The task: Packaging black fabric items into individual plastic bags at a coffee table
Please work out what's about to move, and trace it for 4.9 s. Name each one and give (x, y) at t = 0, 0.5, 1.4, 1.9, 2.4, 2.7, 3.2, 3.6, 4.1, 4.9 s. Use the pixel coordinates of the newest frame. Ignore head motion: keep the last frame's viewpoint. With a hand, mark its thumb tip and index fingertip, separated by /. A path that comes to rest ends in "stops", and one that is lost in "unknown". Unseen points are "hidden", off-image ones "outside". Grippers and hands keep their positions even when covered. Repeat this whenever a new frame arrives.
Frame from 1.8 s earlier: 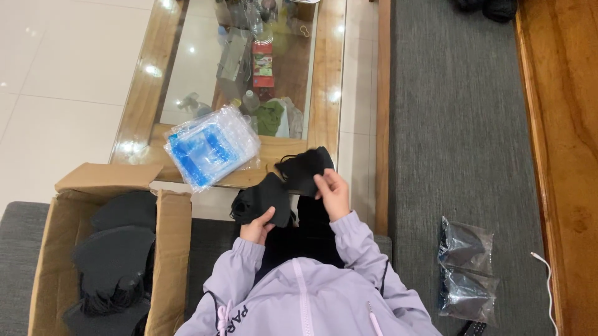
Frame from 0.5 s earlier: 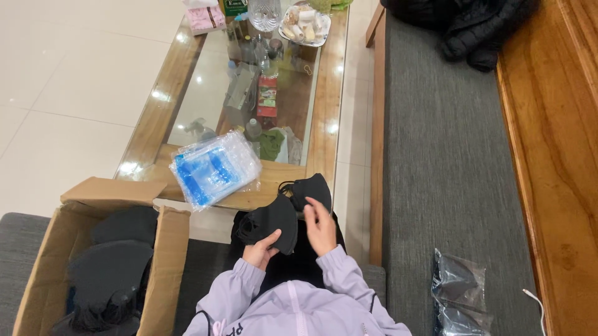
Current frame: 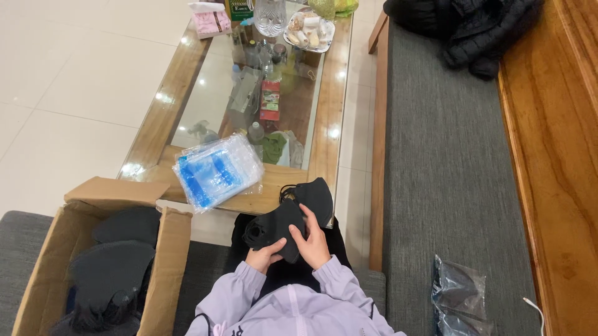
stack of black masks: (277, 229) (278, 238) (268, 227) (257, 226) (265, 227) (267, 227) (270, 227) (273, 227) (278, 235) (262, 228)
black fabric mask: hidden hidden (279, 223) (312, 197) stops
left hand: (293, 237)/(274, 229) (294, 248)/(283, 237) (288, 235)/(272, 226) (268, 232)/(252, 230) (276, 233)/(261, 227) (277, 235)/(268, 229) (279, 236)/(276, 229) (282, 234)/(281, 226) (287, 245)/(282, 233) (277, 234)/(272, 225)
right hand: (292, 226)/(301, 203) (301, 220)/(298, 214) (295, 224)/(295, 218) (323, 207)/(325, 204) (323, 208)/(332, 196) (322, 208)/(327, 196) (323, 206)/(326, 196) (290, 223)/(295, 203) (295, 221)/(297, 202) (286, 231)/(286, 224)

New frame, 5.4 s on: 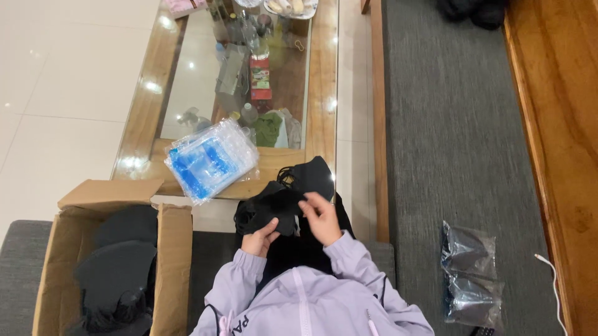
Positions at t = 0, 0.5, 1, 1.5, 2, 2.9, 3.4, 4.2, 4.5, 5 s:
stack of black masks: (261, 212) (260, 210) (264, 212) (268, 211) (273, 210) (282, 220) (279, 223) (268, 210) (258, 215) (261, 213)
black fabric mask: (282, 205) (310, 178) (309, 179) (308, 178) (308, 178) (308, 178) (308, 178) (308, 178) hidden hidden
black fabric mask: hidden hidden hidden hidden hidden hidden hidden (276, 205) (305, 182) (310, 178)
left hand: (277, 216)/(270, 214) (270, 218)/(259, 222) (275, 218)/(264, 220) (278, 220)/(277, 219) (281, 219)/(281, 214) (292, 229)/(286, 215) (291, 228)/(284, 215) (282, 222)/(276, 212) (270, 221)/(259, 216) (271, 220)/(260, 219)
right hand: (301, 202)/(302, 196) (324, 188)/(327, 182) (319, 190)/(327, 176) (314, 192)/(319, 177) (305, 193)/(304, 182) (295, 206)/(294, 188) (294, 207)/(293, 204) (293, 210)/(293, 204) (308, 196)/(308, 193) (323, 191)/(328, 182)

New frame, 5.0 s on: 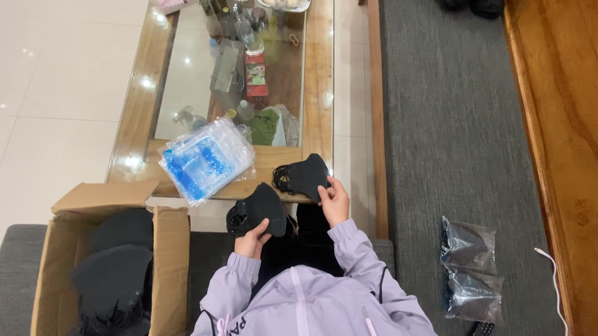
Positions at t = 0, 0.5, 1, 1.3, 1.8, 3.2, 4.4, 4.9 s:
stack of black masks: (259, 211) (259, 212) (263, 212) (267, 212) (274, 215) (264, 213) (257, 212) (259, 213)
black fabric mask: hidden hidden hidden hidden hidden (269, 210) (306, 177) (304, 178)
left hand: (268, 218)/(258, 217) (269, 220)/(261, 211) (273, 221)/(268, 214) (276, 221)/(275, 215) (284, 224)/(280, 211) (277, 218)/(269, 207) (266, 219)/(255, 218) (269, 218)/(258, 214)
right hand: (320, 188)/(326, 179) (304, 193)/(308, 172) (302, 197)/(303, 176) (303, 193)/(305, 172) (288, 209)/(290, 185) (286, 214)/(286, 208) (321, 182)/(326, 175) (313, 186)/(325, 166)

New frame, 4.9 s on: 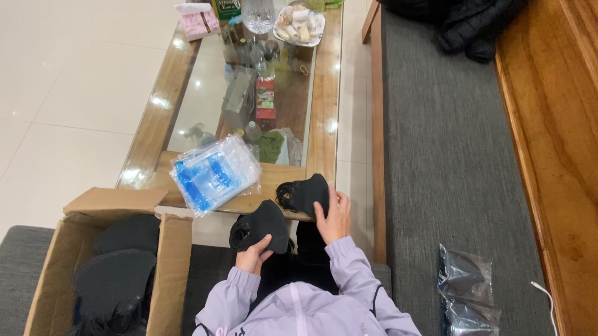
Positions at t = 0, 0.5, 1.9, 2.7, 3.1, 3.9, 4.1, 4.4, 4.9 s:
stack of black masks: (262, 227) (264, 228) (280, 237) (263, 230) (266, 233) (259, 227) (261, 228) (272, 238) (274, 241)
black fabric mask: hidden hidden hidden (273, 225) (276, 228) (309, 196) stops
left hand: (272, 232)/(260, 229) (275, 237)/(267, 228) (290, 246)/(287, 232) (278, 236)/(272, 224) (282, 238)/(268, 228) (269, 232)/(257, 230) (272, 236)/(257, 230) (278, 247)/(276, 237) (278, 250)/(282, 243)
right hand: (315, 203)/(328, 185) (311, 209)/(314, 190) (297, 219)/(293, 213) (287, 233)/(287, 226) (292, 226)/(292, 219) (322, 203)/(329, 199) (317, 205)/(332, 194) (306, 208)/(310, 188) (305, 209)/(307, 190)

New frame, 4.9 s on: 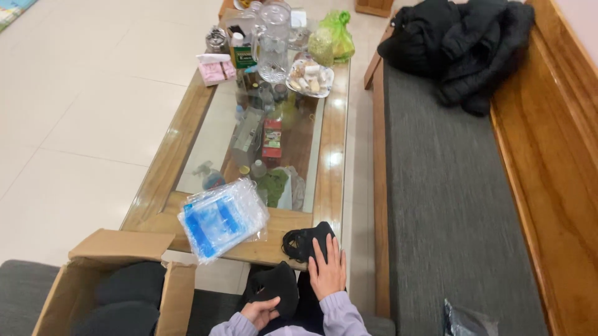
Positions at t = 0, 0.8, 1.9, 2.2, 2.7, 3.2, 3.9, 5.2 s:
black fabric mask: hidden hidden (278, 288) (285, 298) (312, 240) (316, 251) (316, 257) (316, 257)
left hand: (280, 298)/(284, 290) (284, 301)/(281, 287) (284, 295)/(276, 280) (282, 297)/(276, 289) (280, 300)/(275, 291) (280, 299)/(275, 289) (283, 298)/(277, 284) (293, 300)/(286, 282)
right hand: (311, 259)/(314, 238) (289, 293)/(296, 268) (291, 305)/(290, 299) (301, 288)/(299, 281) (327, 246)/(332, 237) (330, 254)/(341, 240) (311, 261)/(314, 241) (294, 293)/(296, 270)

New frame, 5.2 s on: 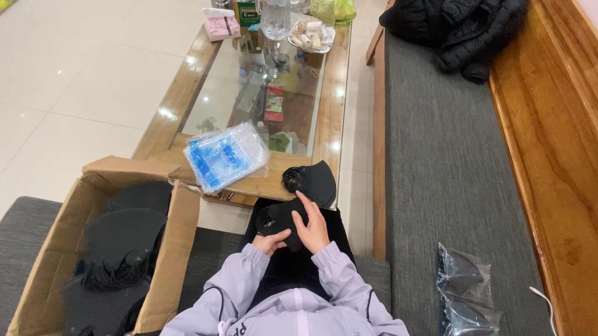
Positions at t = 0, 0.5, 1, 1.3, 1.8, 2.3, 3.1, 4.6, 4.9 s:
black fabric mask: hidden hidden (282, 209) (284, 214) (316, 178) stops
left hand: (293, 229)/(287, 218) (295, 232)/(284, 217) (287, 223)/(281, 216) (286, 223)/(280, 217) (281, 222)/(278, 216) (280, 224)/(279, 219) (285, 224)/(282, 217) stops
right hand: (294, 212)/(297, 190) (294, 209)/(292, 206) (288, 222)/(286, 215) (295, 213)/(292, 208) (327, 186)/(334, 179) (326, 187)/(337, 175) (317, 193)/(323, 183) (292, 221)/(293, 215) (298, 218)/(297, 213)

